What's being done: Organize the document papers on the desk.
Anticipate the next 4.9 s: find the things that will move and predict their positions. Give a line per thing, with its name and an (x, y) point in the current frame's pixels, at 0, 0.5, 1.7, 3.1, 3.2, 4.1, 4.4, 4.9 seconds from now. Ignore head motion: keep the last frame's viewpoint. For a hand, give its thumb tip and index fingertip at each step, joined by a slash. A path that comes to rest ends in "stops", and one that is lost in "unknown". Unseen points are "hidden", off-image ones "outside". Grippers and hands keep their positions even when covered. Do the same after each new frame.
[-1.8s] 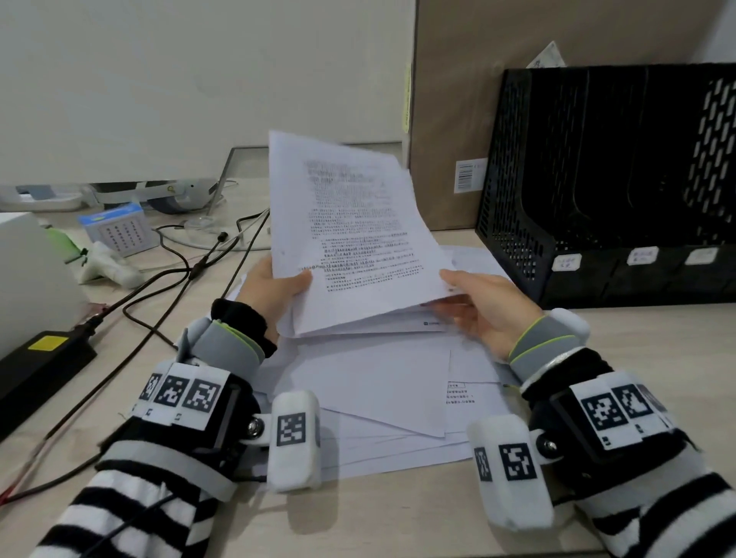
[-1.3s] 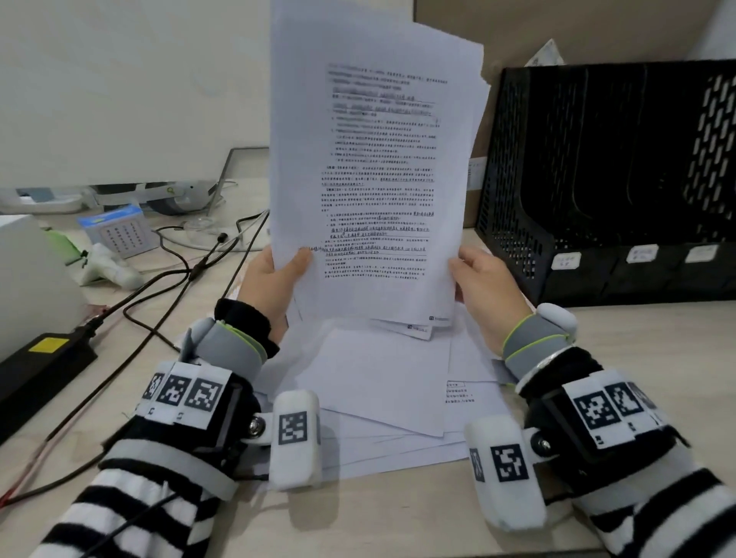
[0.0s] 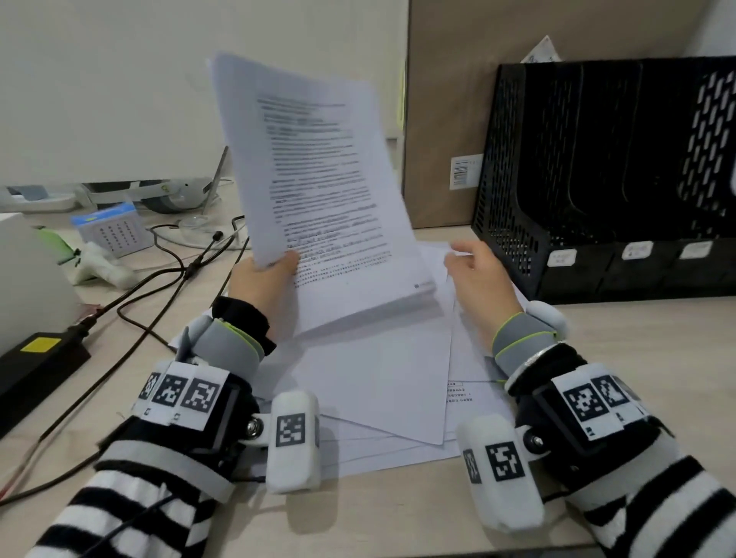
stack of printed papers: (322, 196) (284, 240) (283, 241) (262, 236) (263, 236) (170, 214) (184, 208) (275, 178)
printed paper sheet: (374, 368) (370, 356) (364, 379) (350, 239) (351, 237) (372, 253) (391, 267) (395, 279)
left hand: (296, 254)/(296, 256) (274, 274)/(263, 282) (270, 275)/(258, 285) (273, 239)/(284, 256) (272, 240)/(283, 253) (194, 244)/(190, 245) (210, 240)/(206, 243) (269, 222)/(268, 219)
right hand: (449, 254)/(449, 241) (436, 307)/(441, 270) (405, 309)/(411, 297) (439, 264)/(419, 256) (438, 264)/(420, 257) (438, 293)/(409, 288) (426, 310)/(396, 311) (416, 235)/(400, 258)

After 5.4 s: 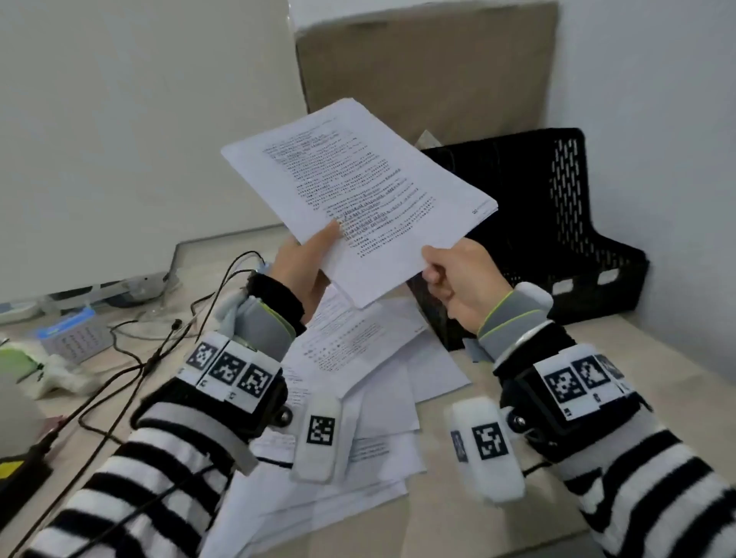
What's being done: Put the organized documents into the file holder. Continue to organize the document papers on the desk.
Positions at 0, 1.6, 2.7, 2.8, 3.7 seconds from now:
stack of printed papers: (359, 196) (558, 184) (570, 210) stops
printed paper sheet: (357, 334) hidden (326, 334) (334, 334) (318, 299)
left hand: (336, 228)/(340, 220) (581, 133)/(563, 116) (282, 348)/(276, 353) (293, 358)/(288, 363) (262, 346)/(272, 327)
right hand: (425, 252)/(429, 248) (595, 223)/(607, 231) (377, 353)/(372, 344) (377, 375)/(385, 380) (382, 331)/(383, 328)

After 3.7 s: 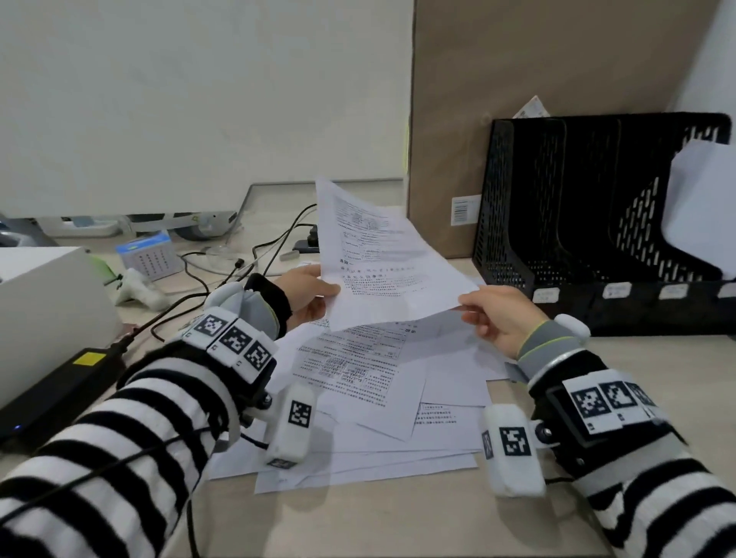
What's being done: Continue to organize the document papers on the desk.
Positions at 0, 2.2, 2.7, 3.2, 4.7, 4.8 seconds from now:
printed paper sheet: (379, 262) (420, 267) (418, 264) (416, 257) (397, 276) (400, 271)
right hand: (461, 300)/(465, 296) (477, 303)/(466, 295) (476, 304)/(466, 299) (475, 298)/(475, 300) (459, 304)/(454, 300) (454, 304)/(447, 306)

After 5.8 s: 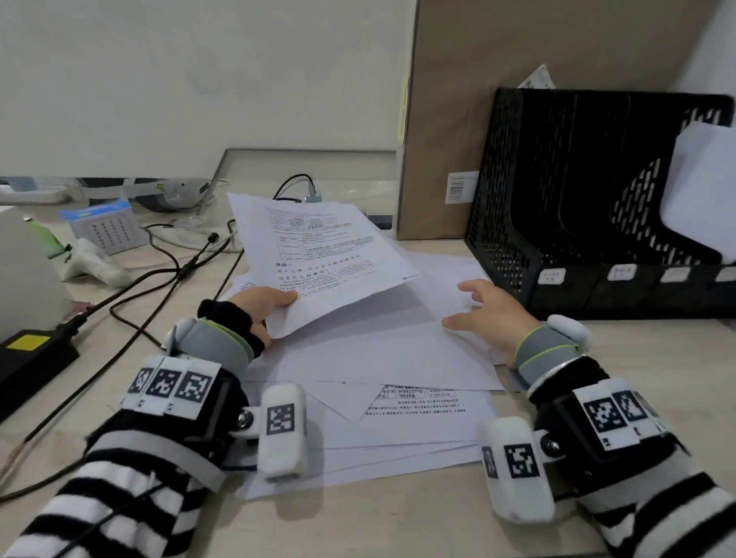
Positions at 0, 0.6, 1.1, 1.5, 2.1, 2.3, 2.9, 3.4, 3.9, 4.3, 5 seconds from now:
printed paper sheet: (316, 255) (300, 240) (265, 184) (281, 174) (260, 170) (284, 175) (319, 208) (253, 182) (318, 191) hidden hidden
printed paper sheet: (385, 339) (415, 294) (363, 261) (366, 260) (370, 250) (394, 252) (375, 286) (360, 235) (409, 261) (391, 283) (334, 220)
left hand: (296, 298)/(301, 296) (286, 286)/(290, 282) (300, 277)/(304, 269) (291, 253)/(297, 254) (297, 272)/(294, 260) (285, 262)/(277, 261) (278, 252)/(283, 279) (261, 270)/(265, 255) (278, 270)/(287, 275) (301, 276)/(295, 298) (289, 289)/(293, 282)
right hand: (441, 319)/(454, 285) (461, 294)/(455, 290) (458, 292)/(418, 274) (461, 287)/(420, 279) (427, 294)/(422, 282) (468, 296)/(461, 273) (474, 282)/(458, 257) (476, 242)/(459, 236) (479, 270)/(473, 270) (468, 275)/(458, 276) (459, 270)/(447, 272)

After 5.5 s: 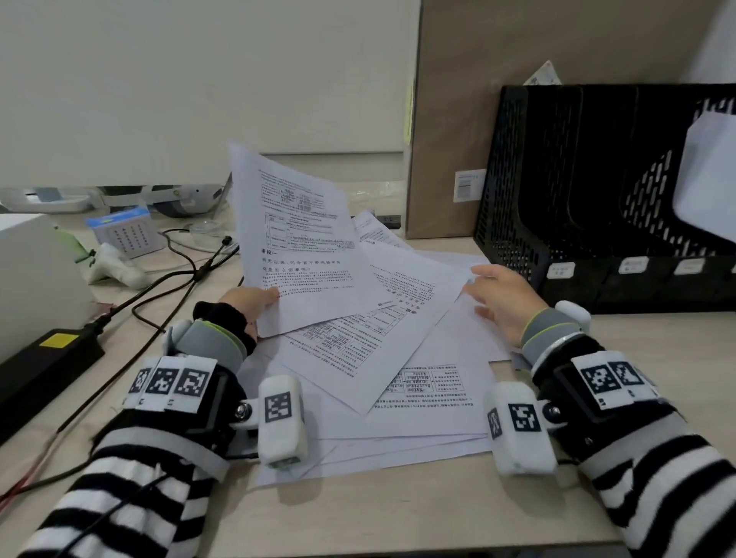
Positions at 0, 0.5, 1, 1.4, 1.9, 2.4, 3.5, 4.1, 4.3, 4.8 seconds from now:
printed paper sheet: (301, 247) (300, 224) (287, 212) (283, 220) (277, 212) (209, 229) hidden hidden hidden hidden
printed paper sheet: (374, 328) (351, 322) (357, 287) (373, 288) (372, 289) (388, 198) (356, 234) (295, 222) (299, 230) (301, 235)
printed paper sheet: hidden hidden (363, 358) (363, 358) (363, 358) (363, 358) (363, 358) (387, 335) stops
left hand: (280, 289)/(273, 296) (271, 270)/(267, 278) (269, 269)/(273, 264) (269, 271)/(269, 264) (262, 268)/(262, 259) (235, 270)/(228, 268) (326, 290)/(337, 270) (280, 288)/(279, 270) (281, 292)/(283, 275) (283, 295)/(285, 281)
right hand: (464, 286)/(466, 269) (411, 262)/(424, 250) (454, 259)/(455, 262) (439, 311)/(448, 318) (456, 301)/(452, 299) (461, 253)/(457, 250) (440, 265)/(428, 264) (456, 320)/(483, 280) (451, 312)/(462, 281) (454, 309)/(461, 284)

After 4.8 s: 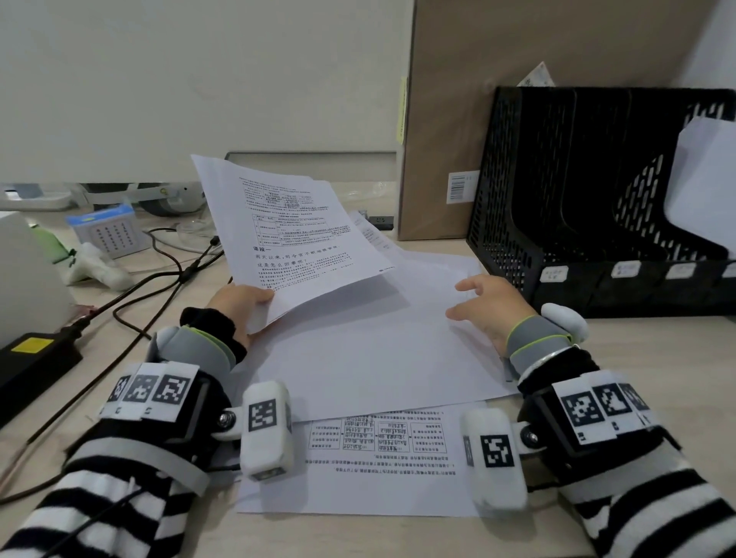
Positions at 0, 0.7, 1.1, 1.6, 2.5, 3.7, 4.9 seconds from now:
printed paper sheet: (290, 236) (288, 238) (283, 236) (285, 231) (277, 230) (215, 200) (303, 213)
printed paper sheet: (379, 339) (387, 337) (384, 336) (393, 331) (393, 329) (334, 254) (377, 255)
left hand: (272, 297)/(274, 283) (272, 297)/(275, 282) (269, 296)/(273, 284) (272, 290)/(275, 275) (267, 287)/(268, 270) (249, 264)/(243, 258) (285, 281)/(283, 268)
right hand: (446, 312)/(453, 287) (473, 291)/(465, 278) (454, 299)/(469, 276) (470, 302)/(495, 307) (466, 308)/(464, 310) (447, 252)/(444, 252) (458, 235)/(452, 233)

